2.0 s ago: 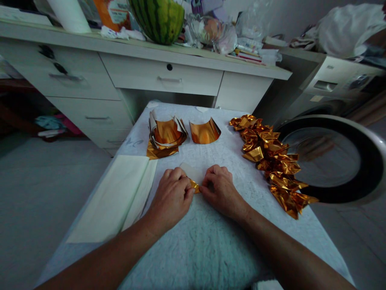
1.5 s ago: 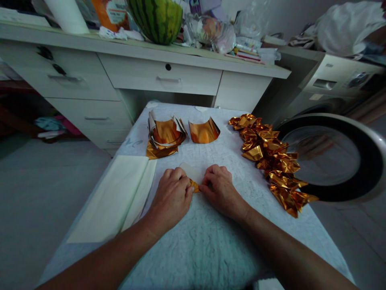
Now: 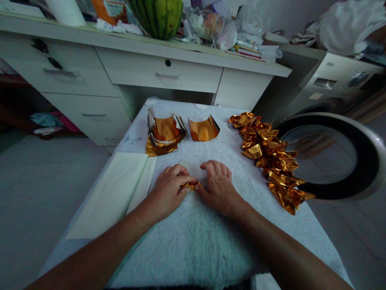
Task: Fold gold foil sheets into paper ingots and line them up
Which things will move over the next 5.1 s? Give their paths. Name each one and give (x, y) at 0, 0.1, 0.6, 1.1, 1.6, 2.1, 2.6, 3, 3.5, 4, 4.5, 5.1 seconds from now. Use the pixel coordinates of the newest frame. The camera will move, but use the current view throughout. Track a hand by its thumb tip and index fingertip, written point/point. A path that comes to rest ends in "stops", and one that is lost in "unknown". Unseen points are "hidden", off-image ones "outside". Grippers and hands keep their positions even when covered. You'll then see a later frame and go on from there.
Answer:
gold foil sheet with white backing: (191, 184) (191, 184) (193, 185) (191, 186) (192, 186) (191, 185) (190, 177) (187, 171) (195, 169) (203, 173) (201, 181) (201, 184)
left hand: (190, 186)/(198, 183) (189, 186)/(199, 184) (187, 186)/(198, 183) (189, 186)/(199, 184) (187, 187)/(199, 183) (186, 188)/(198, 185) (180, 173)/(180, 156) (179, 169)/(178, 152) (187, 173)/(185, 161) (179, 183)/(194, 164) (192, 192)/(201, 192) (192, 196)/(202, 191)
right hand: (197, 185)/(200, 168) (198, 185)/(199, 167) (208, 184)/(199, 159) (194, 185)/(205, 157) (202, 185)/(201, 156) (199, 186)/(203, 164) (198, 188)/(201, 168) (203, 182)/(207, 158) (205, 171)/(205, 166) (212, 167)/(218, 154) (206, 175)/(210, 158) (206, 174)/(204, 162)

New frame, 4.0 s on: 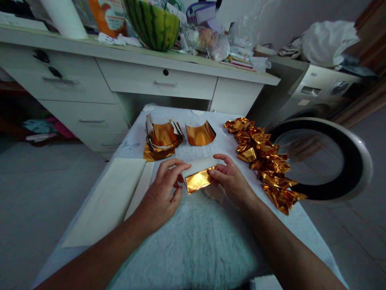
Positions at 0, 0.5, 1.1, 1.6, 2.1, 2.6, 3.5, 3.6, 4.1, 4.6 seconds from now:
gold foil sheet with white backing: (200, 176) (198, 185) (198, 188) (199, 193) (199, 193) (198, 191) (194, 188) stops
left hand: (177, 187)/(191, 168) (190, 195)/(198, 195) (189, 200)/(200, 195) (191, 201)/(198, 200) unknown
right hand: (209, 170)/(214, 158) (203, 179)/(206, 162) (203, 178)/(201, 166) (204, 181)/(202, 181) (208, 189)/(203, 188) (205, 203)/(201, 200) (201, 197)/(201, 201) (200, 196)/(201, 201) (200, 193)/(202, 199) (201, 193)/(203, 199)

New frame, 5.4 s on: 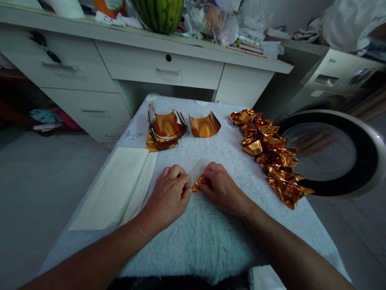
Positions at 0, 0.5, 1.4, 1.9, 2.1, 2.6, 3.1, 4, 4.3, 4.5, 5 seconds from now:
gold foil sheet with white backing: (197, 180) (198, 184) (200, 183) (200, 183) (200, 183) (200, 183) (200, 183) (199, 178) (201, 178) (201, 175) (200, 167)
left hand: (186, 188)/(189, 191) (188, 189)/(198, 184) (187, 189)/(198, 184) (187, 189)/(199, 184) (187, 189)/(199, 184) (193, 187)/(199, 184) (189, 188)/(199, 184) (193, 185)/(194, 168) (192, 185)/(194, 163) (192, 185)/(193, 159) (189, 169)/(180, 157)
right hand: (203, 184)/(205, 189) (201, 184)/(203, 181) (204, 185)/(198, 173) (211, 185)/(196, 171) (213, 186)/(196, 171) (201, 185)/(200, 168) (207, 187)/(200, 167) (208, 171)/(208, 165) (210, 173)/(211, 168) (208, 171)/(210, 163) (208, 174)/(214, 171)

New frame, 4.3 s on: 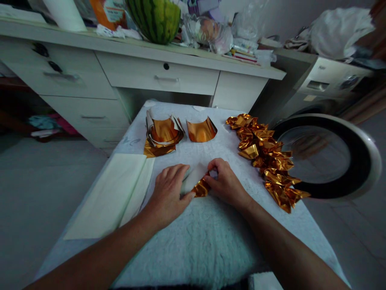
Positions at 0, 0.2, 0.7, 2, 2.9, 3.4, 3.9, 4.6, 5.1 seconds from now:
gold foil sheet with white backing: (198, 183) (198, 180) (197, 172) (194, 169) (190, 179) stops
left hand: (190, 190)/(191, 168) (189, 190)/(190, 164) (186, 175)/(177, 162) (189, 179)/(189, 162) (183, 181)/(198, 172) (181, 186)/(186, 185) (182, 193)/(186, 194) (185, 194)/(185, 194) (186, 194)/(185, 194)
right hand: (207, 177)/(208, 172) (205, 176)/(207, 167) (204, 179)/(210, 176) (196, 182)/(200, 167) (199, 196)/(189, 197) (192, 201)/(190, 202) (191, 192)/(192, 194) stops

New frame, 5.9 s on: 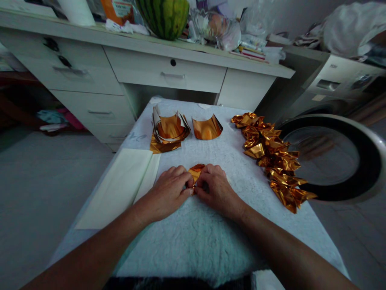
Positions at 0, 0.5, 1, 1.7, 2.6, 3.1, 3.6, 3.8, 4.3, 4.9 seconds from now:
left hand: (191, 189)/(191, 191) (191, 192)/(191, 191) (192, 191)/(190, 191) (191, 191)/(196, 188) (193, 191)/(195, 189) (193, 190)/(196, 180) (192, 190)/(191, 189) (190, 184)/(191, 188) (188, 183)/(187, 182) (185, 167)/(189, 170)
right hand: (197, 188)/(198, 190) (198, 188)/(198, 190) (198, 188)/(198, 189) (197, 188)/(196, 185) (210, 189)/(202, 162) (208, 189)/(198, 174) (210, 169)/(205, 171) (209, 172)/(205, 171) (208, 177)/(206, 177) (205, 177)/(206, 174)

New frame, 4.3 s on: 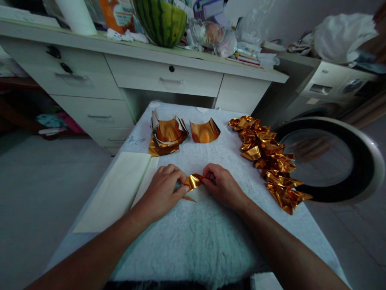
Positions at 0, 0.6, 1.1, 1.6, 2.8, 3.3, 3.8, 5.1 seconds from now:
left hand: (186, 185)/(185, 185) (182, 169)/(187, 172) (183, 170)/(186, 172) (182, 173)/(187, 171) (186, 179)/(193, 181) (187, 198)/(191, 192) (188, 200)/(190, 197) (190, 191)/(190, 197)
right hand: (205, 180)/(204, 179) (202, 179)/(204, 176) (200, 182)/(196, 169) (199, 183)/(196, 172) (203, 196)/(197, 195) (197, 198)/(194, 197) (200, 205)/(193, 199) (203, 190)/(198, 193)

